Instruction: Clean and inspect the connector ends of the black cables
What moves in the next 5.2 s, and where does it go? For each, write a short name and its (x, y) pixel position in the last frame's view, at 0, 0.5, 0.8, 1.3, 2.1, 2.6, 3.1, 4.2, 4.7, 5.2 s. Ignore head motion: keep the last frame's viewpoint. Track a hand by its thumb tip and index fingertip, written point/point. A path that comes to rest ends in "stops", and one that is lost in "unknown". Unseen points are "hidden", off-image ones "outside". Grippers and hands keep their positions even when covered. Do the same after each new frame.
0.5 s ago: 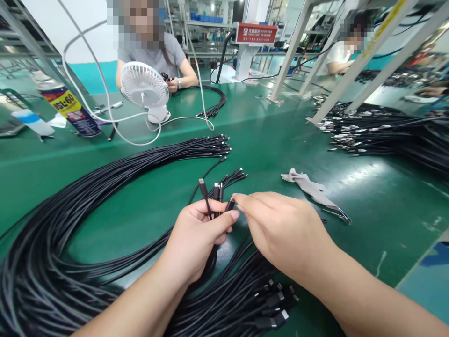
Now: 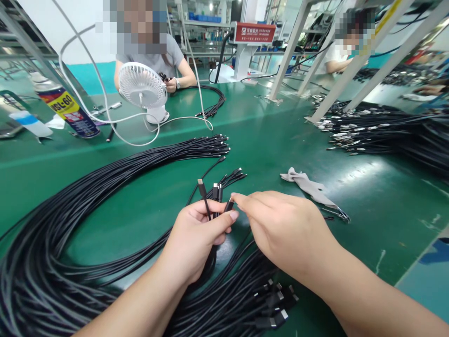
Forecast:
bunch of black cables: (215, 198) (215, 198) (215, 197) (221, 199) (219, 203) (219, 203) (217, 206) (230, 208) (228, 202) (229, 203)
left hand: (242, 212)/(230, 213) (241, 212)/(230, 213) (244, 214)/(232, 214) (247, 217)/(235, 213) (248, 221)/(239, 220) (249, 222)/(238, 218) (224, 196)/(232, 211) (233, 202)/(251, 214) (232, 205)/(247, 221) (233, 204)/(240, 230)
right hand: (252, 206)/(233, 199) (254, 205)/(233, 196) (248, 202)/(233, 198) (241, 193)/(243, 205) (236, 201)/(243, 215) (242, 195)/(241, 199) (241, 194)/(251, 208) (240, 196)/(236, 201) (252, 211)/(233, 208) (242, 210)/(229, 207)

